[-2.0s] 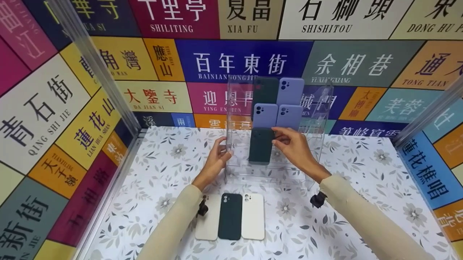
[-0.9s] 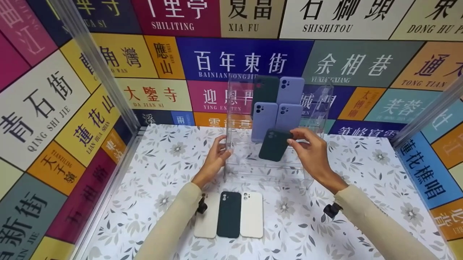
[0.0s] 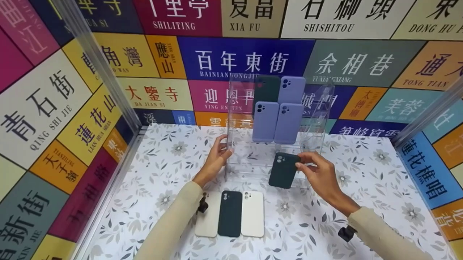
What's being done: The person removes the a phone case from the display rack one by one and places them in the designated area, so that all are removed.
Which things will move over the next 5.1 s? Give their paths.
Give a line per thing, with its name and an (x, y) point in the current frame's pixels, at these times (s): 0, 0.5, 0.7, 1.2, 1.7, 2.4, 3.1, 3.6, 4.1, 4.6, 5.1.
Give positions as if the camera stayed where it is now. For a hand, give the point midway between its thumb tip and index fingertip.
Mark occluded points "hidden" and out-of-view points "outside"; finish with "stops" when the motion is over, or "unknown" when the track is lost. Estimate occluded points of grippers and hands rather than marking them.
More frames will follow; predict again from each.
dark green phone case: (284, 170) (285, 182) (284, 189) (280, 202) (277, 210) (275, 213) stops
right hand: (301, 157) (302, 167) (301, 171) (294, 182) (290, 189) (286, 190) (291, 188) (300, 177) (308, 164) (315, 152) (316, 138)

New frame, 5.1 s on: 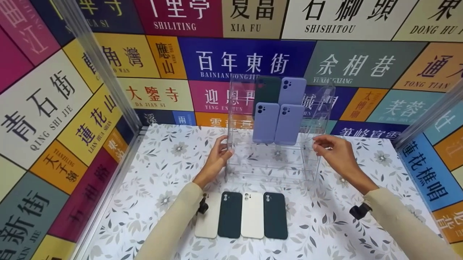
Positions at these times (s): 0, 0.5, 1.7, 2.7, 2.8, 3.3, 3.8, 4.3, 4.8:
purple phone case: (289, 124) (289, 124) (288, 125) (293, 123) (295, 122) (302, 134) (305, 149) (312, 161) (316, 175)
right hand: (316, 139) (316, 122) (305, 108) (312, 110) (314, 109) (322, 120) (324, 135) (332, 147) (335, 159)

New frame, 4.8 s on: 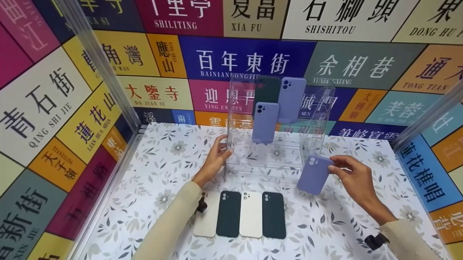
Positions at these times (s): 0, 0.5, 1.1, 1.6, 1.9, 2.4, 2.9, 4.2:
purple phone case: (315, 175) (311, 186) (303, 203) (298, 211) (297, 213) stops
right hand: (334, 160) (328, 169) (317, 182) (311, 189) (308, 190) (306, 193) (305, 194) (315, 167)

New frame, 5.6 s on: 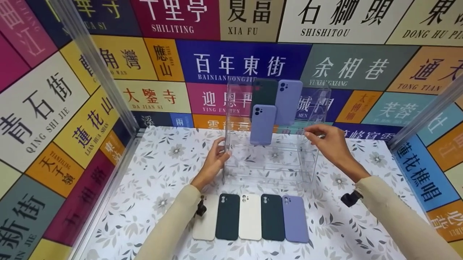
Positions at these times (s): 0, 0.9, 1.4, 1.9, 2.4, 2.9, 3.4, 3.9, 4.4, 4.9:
purple phone case: (263, 125) (263, 125) (263, 125) (262, 125) (266, 124) (278, 127) (289, 140) (300, 145) (307, 154) (312, 167)
right hand: (308, 129) (286, 116) (279, 111) (276, 110) (283, 112) (297, 115) (308, 127) (319, 132) (326, 140) (329, 152)

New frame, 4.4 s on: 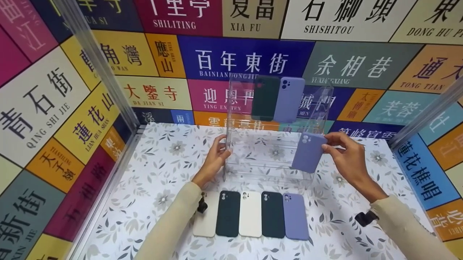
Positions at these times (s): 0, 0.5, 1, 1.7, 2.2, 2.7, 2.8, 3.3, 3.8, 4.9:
purple phone case: (308, 152) (313, 165) (317, 178) (318, 193) (321, 206) (319, 214) (319, 215) (317, 217) (315, 217) (312, 217)
right hand: (328, 138) (331, 150) (335, 162) (335, 176) (335, 184) (331, 192) (330, 193) (326, 195) (323, 196) (326, 189)

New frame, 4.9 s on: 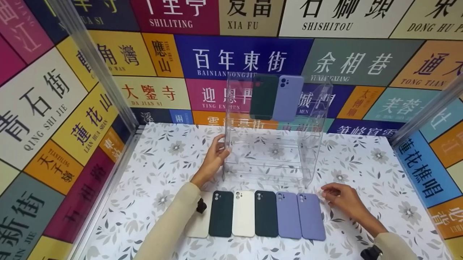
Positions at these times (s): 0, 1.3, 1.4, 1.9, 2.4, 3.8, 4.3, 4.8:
purple phone case: (288, 98) (288, 98) (288, 98) (288, 98) (288, 98) (287, 98) (289, 100) (302, 94)
right hand: (326, 188) (348, 120) (346, 117) (334, 106) (318, 99) (304, 83) (306, 85) (324, 84)

